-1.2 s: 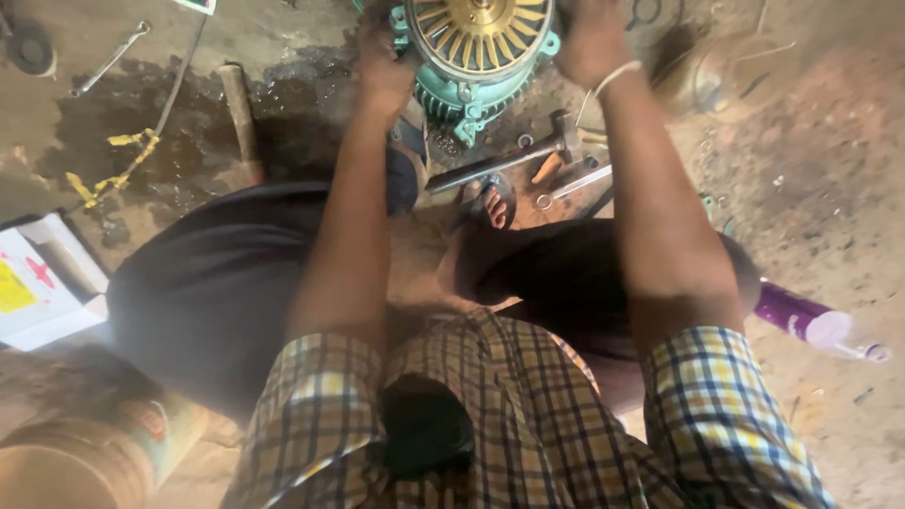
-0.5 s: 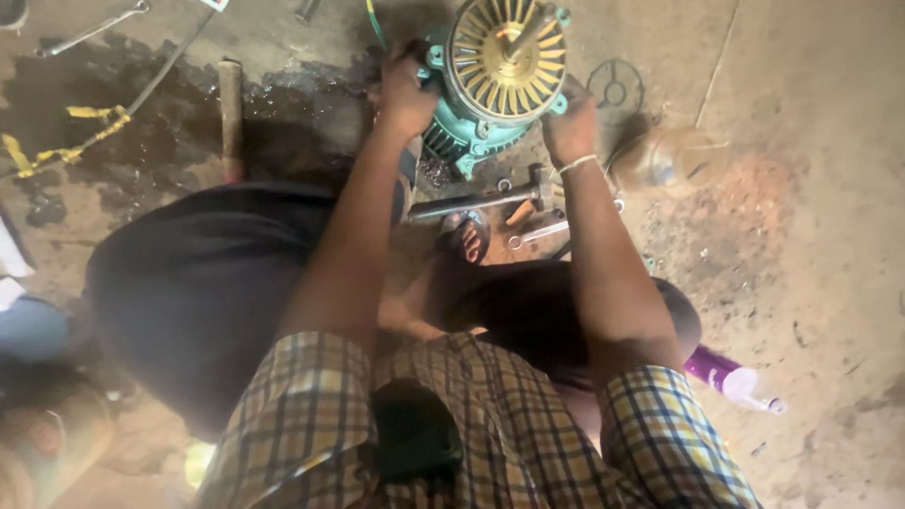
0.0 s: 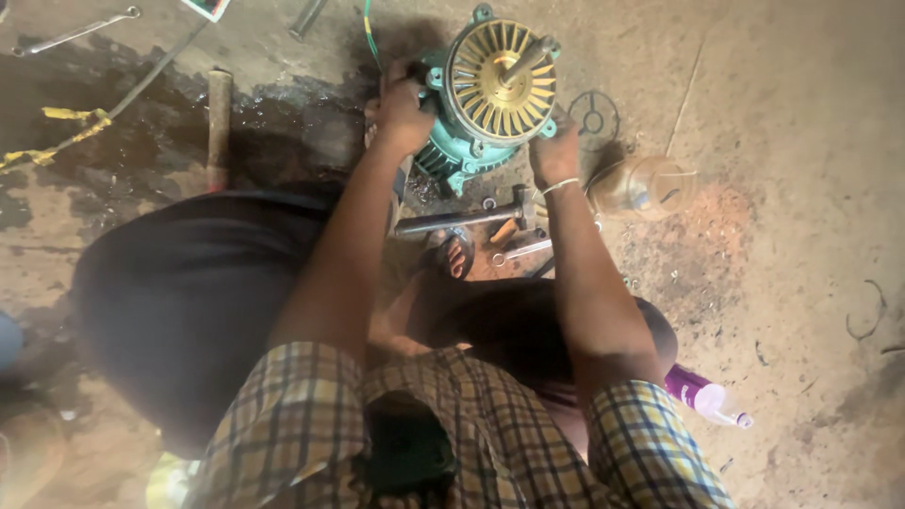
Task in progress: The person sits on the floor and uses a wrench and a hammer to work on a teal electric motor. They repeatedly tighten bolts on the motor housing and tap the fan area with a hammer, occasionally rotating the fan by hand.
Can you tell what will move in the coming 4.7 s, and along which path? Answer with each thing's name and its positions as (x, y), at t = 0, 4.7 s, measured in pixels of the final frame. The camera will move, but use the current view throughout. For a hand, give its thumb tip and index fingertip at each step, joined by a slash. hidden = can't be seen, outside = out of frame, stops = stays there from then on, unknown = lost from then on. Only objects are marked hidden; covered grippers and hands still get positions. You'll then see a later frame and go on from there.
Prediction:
teal electric motor with brass impeller: (484, 102) (401, 92)
left hand: (437, 96)/(434, 73) outside
right hand: (523, 117)/(522, 99) (451, 116)/(461, 113)

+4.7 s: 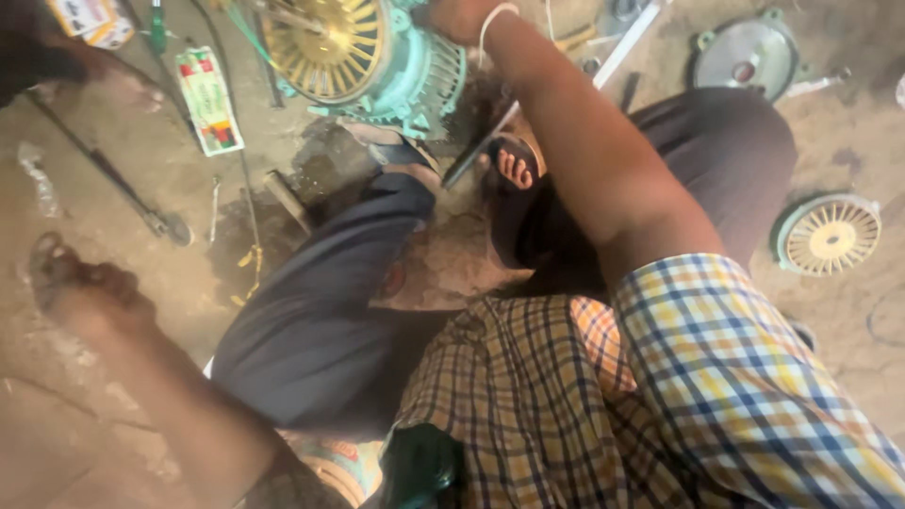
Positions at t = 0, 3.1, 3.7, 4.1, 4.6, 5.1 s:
teal electric motor with brass impeller: (365, 59) (361, 56) (356, 57) (369, 52) (377, 39) (382, 30)
left hand: (65, 252)/(53, 241) (109, 250)/(108, 231) (100, 240)/(96, 225) (105, 239)/(102, 224) (110, 231)/(110, 220) (109, 228)/(104, 211)
right hand: (418, 31)/(428, 15) (421, 20)/(415, 9) (423, 14)/(427, 25) (418, 17)/outside (413, 12)/outside (425, 7)/outside

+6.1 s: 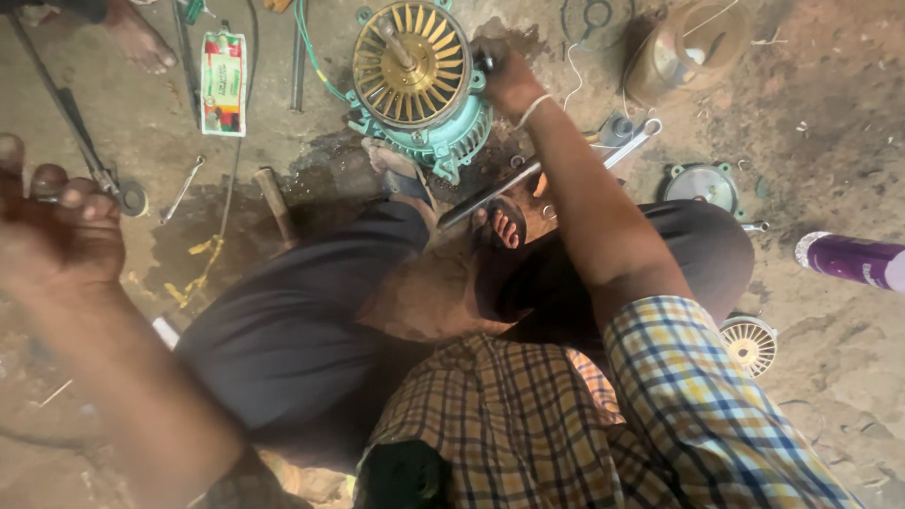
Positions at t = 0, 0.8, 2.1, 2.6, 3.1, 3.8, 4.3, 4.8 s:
teal electric motor with brass impeller: (421, 85) (422, 83) (430, 66) (408, 62) (423, 68) (444, 76) (453, 80) (451, 79)
small open-end wrench: (488, 64) (492, 65) (505, 51) (484, 109) (493, 122) (484, 126) (518, 114) (513, 94)
small metal bolt: (45, 198) (53, 195) (105, 158) hidden hidden hidden hidden hidden
left hand: outside/(16, 159) outside/(21, 157) (42, 114)/(76, 111) (428, 95)/(454, 88) unknown
right hand: (469, 85)/(466, 59) (465, 80)/(466, 54) (486, 59)/(492, 31) (476, 111)/(477, 91) (495, 127)/(498, 138) (472, 120)/(473, 119) (511, 119)/(520, 116) (500, 100)/(522, 107)

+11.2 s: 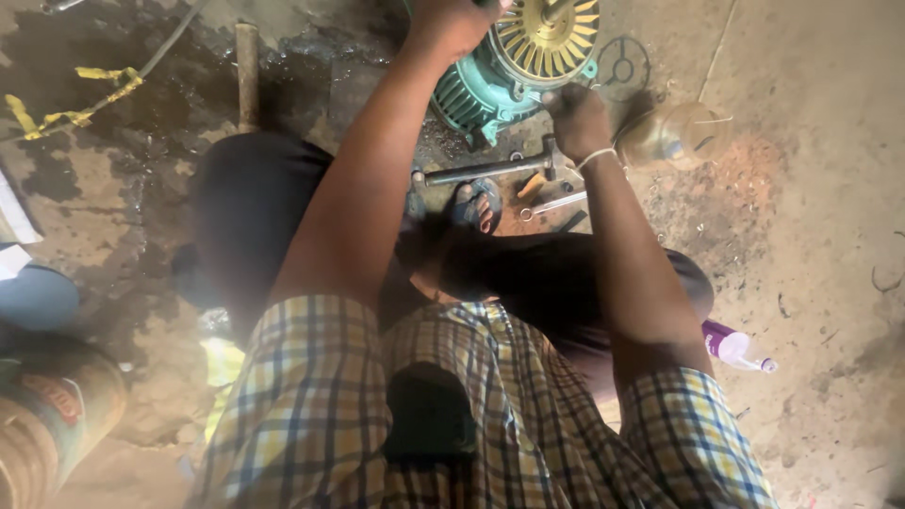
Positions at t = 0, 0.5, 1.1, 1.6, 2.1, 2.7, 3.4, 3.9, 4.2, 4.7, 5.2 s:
teal electric motor with brass impeller: hidden hidden (520, 53) (514, 36) (518, 37) (521, 31) (524, 24) (525, 18) (518, 25) (524, 36) (525, 39)
small open-end wrench: (543, 98) (538, 104) (531, 113) (580, 118) (570, 141) (576, 125) (576, 108) (576, 102) (575, 112) (572, 127) (572, 135)
right hand: (546, 100)/(556, 101) (421, 149)/(417, 152) (517, 101)/(510, 111) (564, 134)/(559, 136) (561, 152)/(556, 156) (554, 165)/(563, 155) (560, 154)/(558, 136) (558, 155)/(563, 137) (559, 158)/(566, 142) (559, 156)/(560, 153) (564, 145)/(558, 146)

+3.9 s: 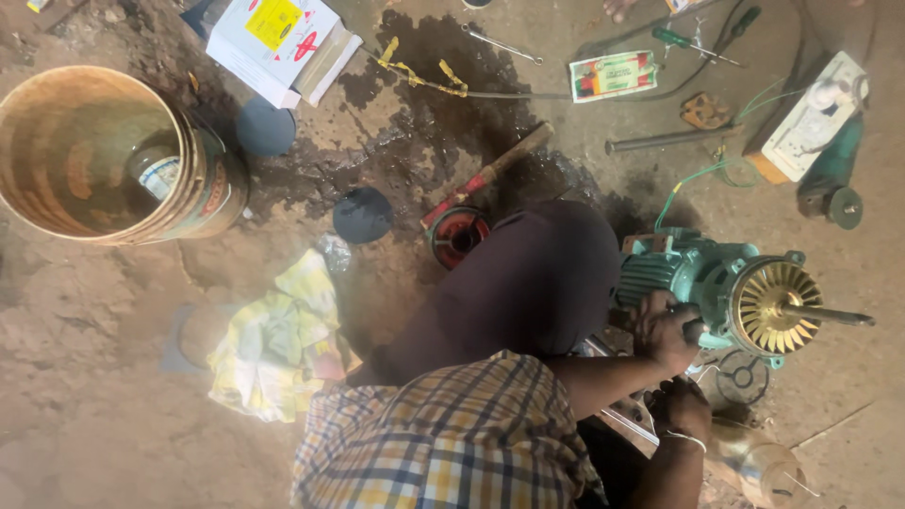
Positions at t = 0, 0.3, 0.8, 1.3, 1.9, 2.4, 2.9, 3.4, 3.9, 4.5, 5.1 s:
teal electric motor with brass impeller: (718, 294) (708, 292) (705, 302) (704, 304) (702, 300) (701, 301) (701, 301) (704, 300) (708, 298) (698, 313) (682, 340)
small open-end wrench: (692, 372) (686, 377) (676, 385) (678, 391) (680, 396) (679, 403) (681, 407) (687, 417) (752, 454) (821, 342) hidden
left hand: (701, 326)/(701, 317) (700, 330)/(695, 317) (686, 339)/(684, 328) (684, 340)/(682, 328) (686, 340)/(682, 326) (686, 341)/(684, 329) (685, 343)/(683, 331) (687, 343)/(685, 329) (651, 289)/(653, 278) (716, 263)/(711, 263) (776, 249)/(787, 249)
right hand: (646, 393)/(659, 384) (643, 395)/(658, 390) (648, 394)/(650, 393) (665, 392)/(659, 388) (667, 399)/(661, 394) (669, 406)/(660, 402) (667, 407)/(660, 403) (697, 411)/(683, 409) (755, 422)/(745, 415) (818, 321)/(791, 311) (718, 406)/(716, 379)

